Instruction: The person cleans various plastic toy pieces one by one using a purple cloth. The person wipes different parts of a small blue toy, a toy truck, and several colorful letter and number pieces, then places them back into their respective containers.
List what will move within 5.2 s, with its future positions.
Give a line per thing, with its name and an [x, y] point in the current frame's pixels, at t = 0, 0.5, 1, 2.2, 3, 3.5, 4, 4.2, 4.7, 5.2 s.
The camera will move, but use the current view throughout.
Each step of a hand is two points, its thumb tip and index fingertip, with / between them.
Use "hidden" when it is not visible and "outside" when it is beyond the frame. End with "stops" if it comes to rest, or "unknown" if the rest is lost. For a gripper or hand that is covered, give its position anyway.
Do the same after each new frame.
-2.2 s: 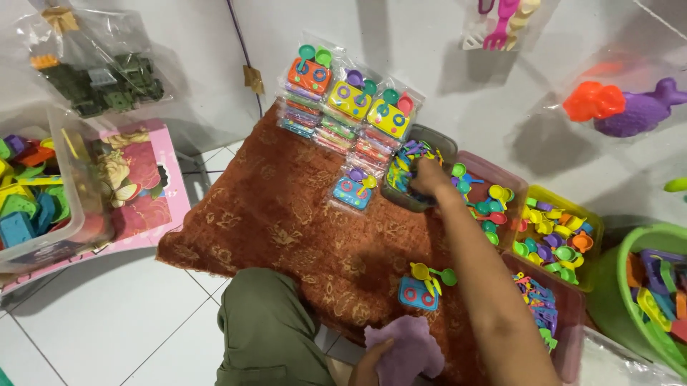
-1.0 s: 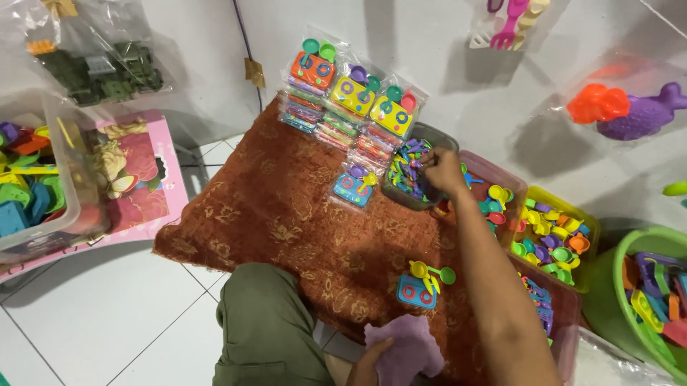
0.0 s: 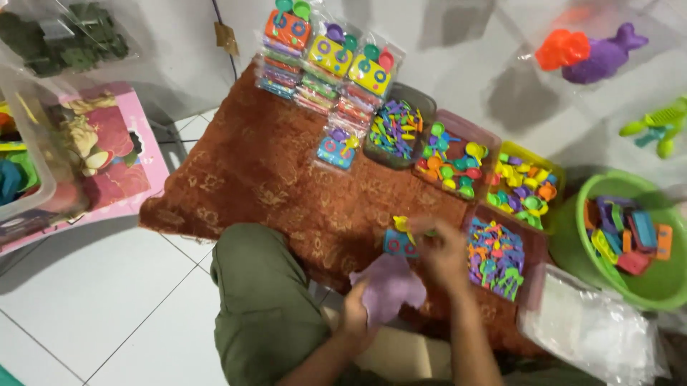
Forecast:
purple cloth: [389, 287] [403, 302] [408, 312] [408, 308] [405, 302] [409, 308] [406, 309] [407, 311] [410, 313] [405, 298]
small red toy utensil: hidden hidden hidden hidden hidden hidden hidden hidden [430, 320] [439, 253]
left hand: [366, 282]/[385, 275] [393, 287]/[407, 287] [404, 297]/[417, 296] [401, 291]/[411, 297] [394, 291]/[407, 294] [400, 295]/[413, 299] [398, 296]/[414, 299] [404, 296]/[418, 300] [415, 297]/[428, 298] [391, 283]/[398, 279]
right hand: [415, 240]/[415, 235] [417, 308]/[413, 300] [422, 326]/[420, 320] [420, 316]/[413, 307] [416, 320]/[409, 310] [419, 320]/[414, 310] [417, 317]/[415, 308] [411, 317]/[409, 310] [415, 313]/[416, 304] [431, 250]/[440, 241]

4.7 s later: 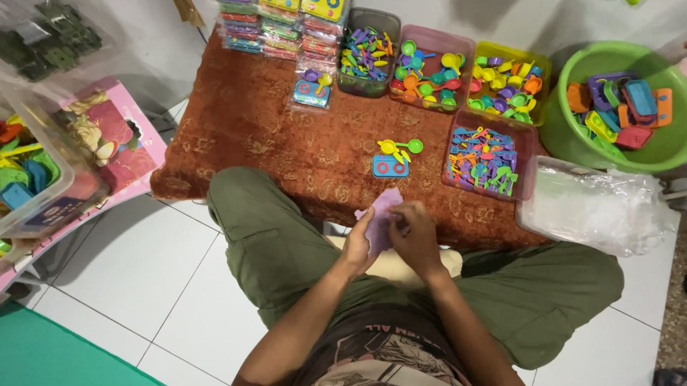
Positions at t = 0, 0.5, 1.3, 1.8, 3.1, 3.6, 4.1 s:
small red toy utensil: [395, 219] [404, 165] [389, 164] stops
orange toy utensil set: hidden hidden hidden hidden [474, 144] [487, 131] [389, 203]
left hand: [379, 203]/[395, 203] [360, 199]/[369, 195] [362, 198]/[369, 195] [365, 198]/[373, 195] [369, 204]/[378, 202] stops
right hand: [390, 222]/[388, 212] [404, 166]/[412, 156] [498, 176]/[502, 172] [520, 154]/[521, 150] [485, 153]/[483, 151] [508, 138]/[509, 137] [386, 226]/[388, 223]

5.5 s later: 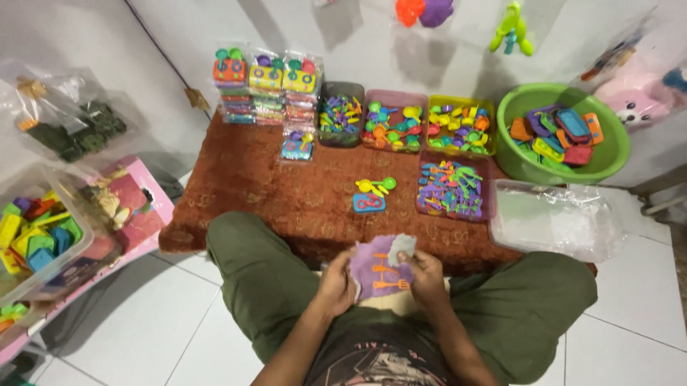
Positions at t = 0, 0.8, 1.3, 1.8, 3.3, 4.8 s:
purple cloth: [379, 268] [395, 201] [392, 212] [394, 205] [390, 241] [387, 232]
orange toy utensil set: [385, 272] [404, 220] [406, 231] [406, 227] [404, 263] [390, 224]
left hand: [357, 248]/[373, 250] [388, 208]/[390, 197] [391, 211]/[388, 203] [390, 206]/[389, 198] [381, 250]/[382, 241] [390, 237]/[386, 226]
right hand: [397, 250]/[400, 257] [402, 197]/[407, 197] [398, 208]/[399, 207] [401, 199]/[399, 204] [397, 232]/[394, 232] [402, 227]/[399, 231]

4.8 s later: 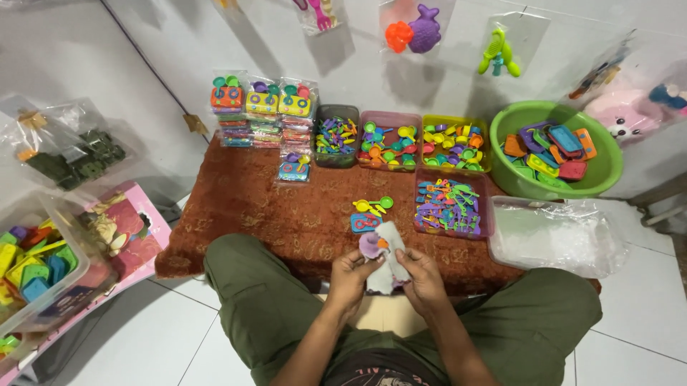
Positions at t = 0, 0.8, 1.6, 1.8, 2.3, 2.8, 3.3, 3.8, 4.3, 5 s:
orange toy utensil set: [384, 249] [391, 264] [390, 254] [389, 251] [385, 250] [386, 254] [384, 249] [387, 254] stops
left hand: [385, 263]/[381, 250] [382, 262]/[377, 255] [377, 259]/[375, 253] [373, 258]/[374, 253] [370, 257]/[371, 250] [388, 270]/[379, 261] [386, 270]/[379, 262] stops
right hand: [397, 251]/[394, 256] [396, 251]/[393, 254] [401, 256]/[399, 248] [406, 249]/[406, 246] [399, 265]/[404, 263] [389, 271]/[395, 262] [393, 261]/[396, 263] [400, 259]/[398, 263] [405, 257]/[399, 260] [388, 260]/[389, 264]

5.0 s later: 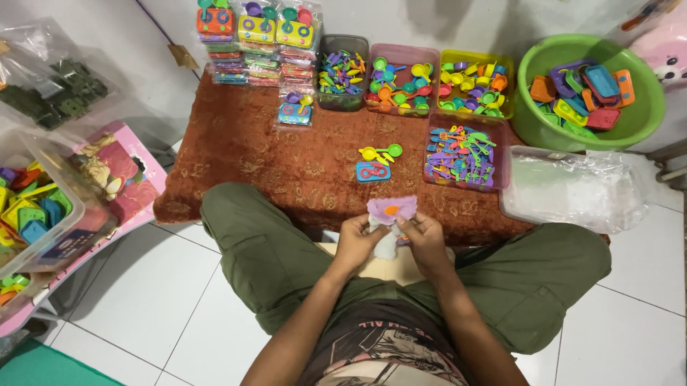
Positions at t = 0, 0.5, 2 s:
orange toy utensil set: [392, 214] [389, 224] [396, 246]
left hand: [393, 226]/[388, 223] [375, 215]/[382, 219] [385, 230]/[390, 222]

